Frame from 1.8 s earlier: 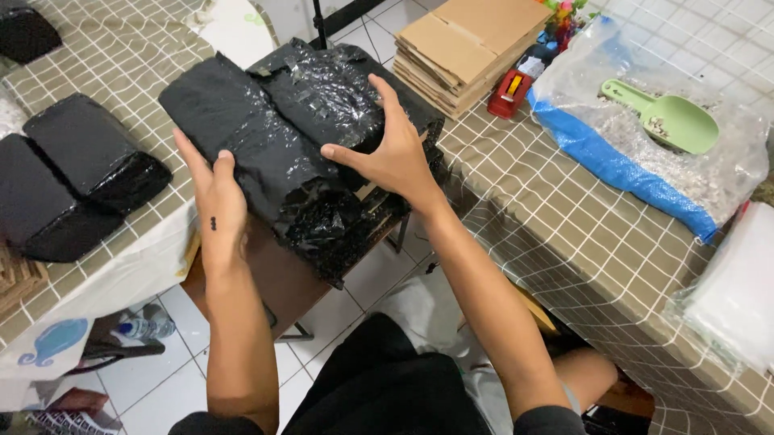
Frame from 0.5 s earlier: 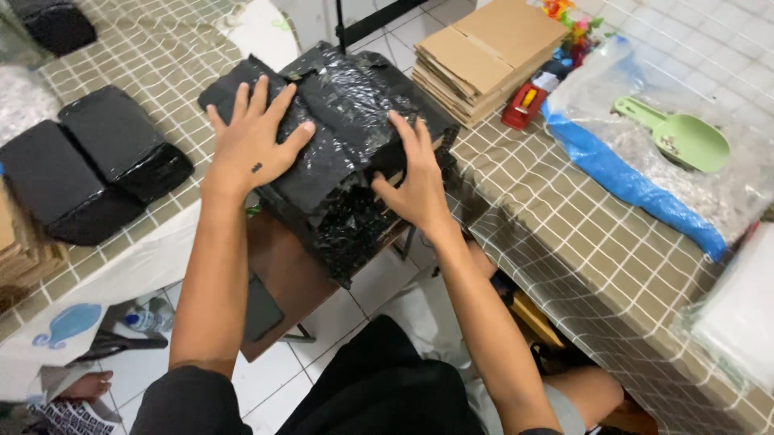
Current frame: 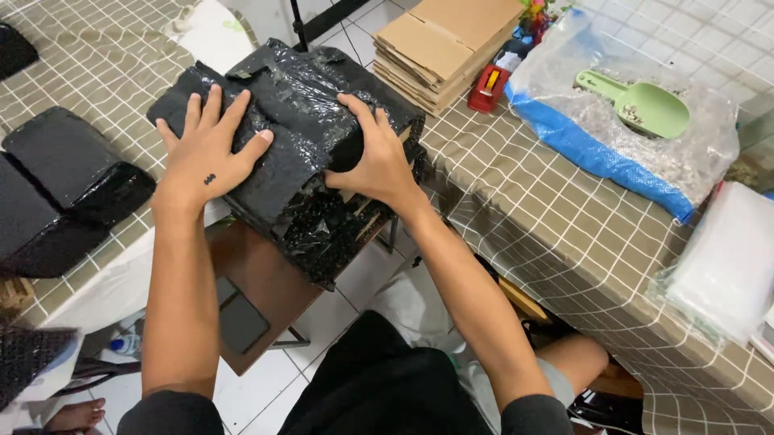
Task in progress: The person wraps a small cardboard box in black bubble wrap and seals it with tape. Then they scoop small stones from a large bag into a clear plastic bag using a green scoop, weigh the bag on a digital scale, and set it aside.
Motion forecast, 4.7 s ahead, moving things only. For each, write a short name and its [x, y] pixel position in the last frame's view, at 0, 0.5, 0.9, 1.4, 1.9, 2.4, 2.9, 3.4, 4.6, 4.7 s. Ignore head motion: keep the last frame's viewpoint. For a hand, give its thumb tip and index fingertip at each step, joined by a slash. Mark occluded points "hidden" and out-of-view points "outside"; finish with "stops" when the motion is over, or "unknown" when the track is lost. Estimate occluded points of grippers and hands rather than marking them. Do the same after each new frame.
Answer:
black bubble-wrapped box: [248, 163] [242, 143] [242, 149] [245, 155] [245, 155] [244, 154] [226, 156] [226, 156] [226, 156] [226, 145]
left hand: [267, 135]/[244, 98] [283, 165]/[288, 148] [295, 172]/[294, 146] [281, 149]/[264, 91] [127, 128]/[105, 109] [164, 156]/[168, 126] [199, 216]/[186, 211] [211, 178]/[228, 174] [176, 159]/[132, 125] [173, 145]/[129, 113]
right hand: [325, 173]/[335, 91] [340, 173]/[348, 92] [345, 169]/[347, 90] [357, 168]/[346, 94] [379, 135]/[406, 92] [257, 244]/[262, 213] [255, 253]/[264, 208] [292, 283]/[344, 241] [271, 236]/[325, 167] [250, 247]/[312, 175]

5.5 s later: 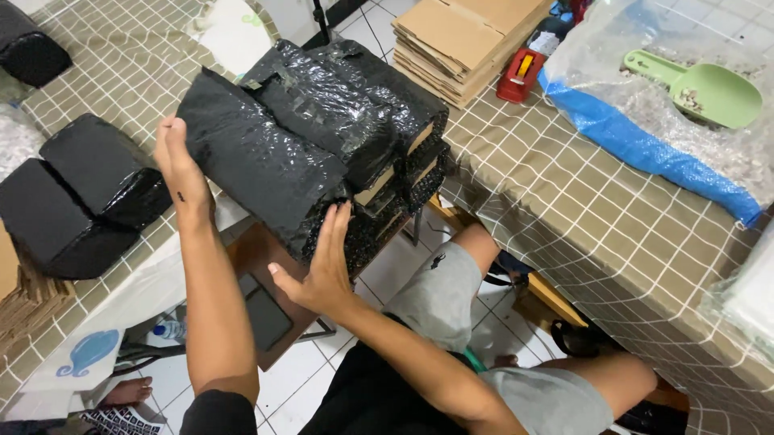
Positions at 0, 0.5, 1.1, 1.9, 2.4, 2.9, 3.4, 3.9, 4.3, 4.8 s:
black bubble-wrapped box: [260, 157] [304, 215] stops
stack of clear plastic bags: [747, 296] [747, 296] [747, 296] [747, 296] outside outside [767, 273] stops
left hand: [175, 124]/[194, 116] [239, 300]/[235, 265] [604, 276]/[617, 276] [729, 271]/[740, 242] [766, 238]/[744, 217] outside/[759, 201] [708, 197]/[718, 190] [721, 358]/[709, 362] outside outside
right hand: [274, 265]/[331, 210] [345, 294]/[383, 242] outside outside outside outside outside outside outside outside

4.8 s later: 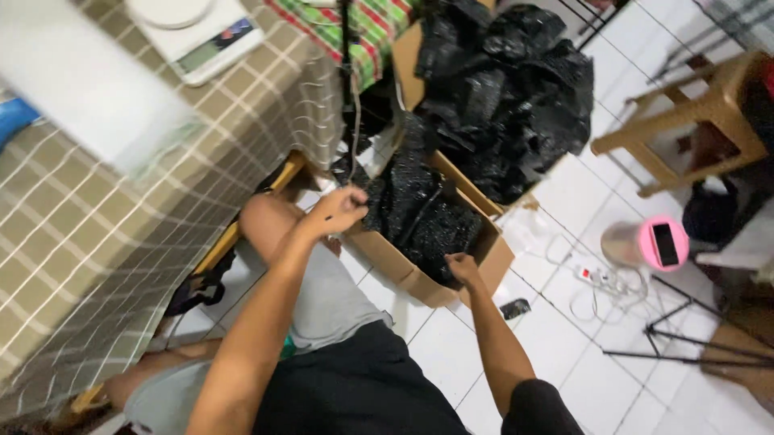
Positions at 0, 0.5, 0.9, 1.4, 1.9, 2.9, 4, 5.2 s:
stack of clear plastic bags: [85, 91] [85, 91] [85, 91] [85, 91] [85, 91] [85, 91] [140, 67] [119, 57]
clear plastic bag: hidden hidden hidden hidden [152, 40] outside outside outside
left hand: [362, 214]/[361, 204] [368, 230]/[362, 224] [283, 207]/[290, 179] outside outside outside [179, 160]/[126, 114] [152, 139]/[94, 89]
right hand: [443, 256]/[445, 259] [425, 243]/[424, 256] [351, 156]/[347, 177] [167, 54]/[163, 19] [166, 20]/[176, 17] [45, 251]/[6, 234] [221, 131]/[205, 97] [211, 117]/[165, 50]

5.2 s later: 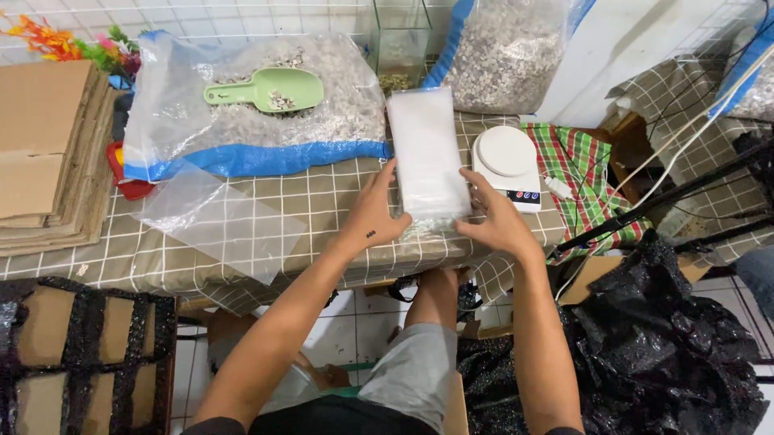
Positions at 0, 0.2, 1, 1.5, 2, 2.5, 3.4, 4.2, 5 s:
clear plastic bag: [220, 224] [220, 224] [220, 224] [220, 224] [220, 224] [220, 224] [194, 212] [285, 258] [347, 267]
left hand: [407, 216]/[397, 163] [407, 165]/[414, 133] [441, 78]/[410, 107] [397, 125]/[387, 116] [401, 126]/[394, 118] [399, 112]/[388, 110] [272, 195]/[277, 183] [262, 267]/[268, 263] [348, 268]/[317, 253]
right hand: [453, 227]/[458, 169] [438, 228]/[448, 168] [428, 220]/[448, 170] [458, 170]/[472, 144] [449, 157]/[454, 129] [456, 143]/[460, 124] [364, 209]/[360, 181] [313, 240]/[314, 234] [360, 232]/[374, 238]

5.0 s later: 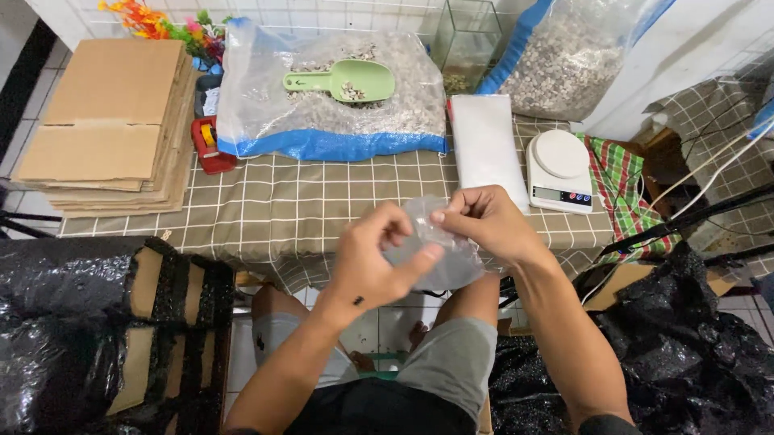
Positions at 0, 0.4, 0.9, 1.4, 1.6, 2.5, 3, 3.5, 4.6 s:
clear plastic bag: [438, 248] [423, 221] [417, 231] [427, 249] [460, 285] [424, 306] [419, 300] [433, 278] hidden
green plastic scoop: [348, 81] [348, 81] [348, 81] [348, 81] [353, 84] [293, 71] [321, 88] [328, 97] [314, 92]
left hand: [439, 249]/[408, 233] [437, 248]/[405, 210] [393, 223]/[394, 193] [322, 97]/[334, 80] [313, 92]/[329, 73] [270, 83]/[269, 56] [307, 95]/[297, 77] [324, 109]/[312, 89] [298, 112]/[292, 91]
right hand: [436, 220]/[448, 226] [431, 196]/[438, 224] [425, 224]/[444, 180] [470, 256]/[461, 248] [496, 297]/[486, 288] [443, 311]/[438, 308] [443, 310]/[437, 306] [466, 290]/[452, 279] outside

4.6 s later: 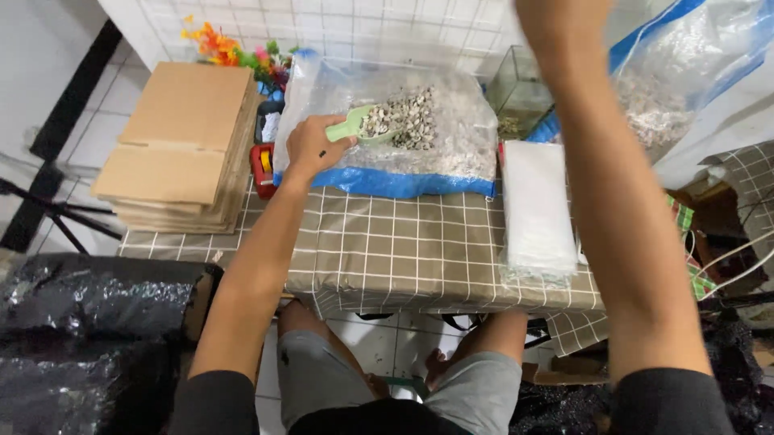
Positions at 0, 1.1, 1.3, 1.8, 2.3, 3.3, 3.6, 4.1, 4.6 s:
clear plastic bag: hidden [473, 134] [470, 137] [463, 133] [442, 128] [418, 100] [450, 81] [549, 177] [513, 190]
green plastic scoop: [365, 124] [357, 123] [353, 118] [363, 118] [370, 98] [363, 3] [373, 93] [405, 143] [405, 143]
left hand: [348, 143]/[344, 121] [338, 142]/[335, 120] [335, 138]/[330, 116] [341, 132]/[338, 109] [351, 105]/[354, 87] [332, 13]/outside [353, 108]/[349, 87] [485, 242]/[502, 140] [473, 262]/[472, 231]
right hand: [466, 41]/[467, 38] [420, 115]/[420, 113] [415, 117]/[411, 114] [408, 110]/[400, 108] [396, 93]/[390, 105] [457, 58]/[459, 65] [484, 14]/[473, 20] [589, 79]/[567, 88] [587, 90]/[585, 83]

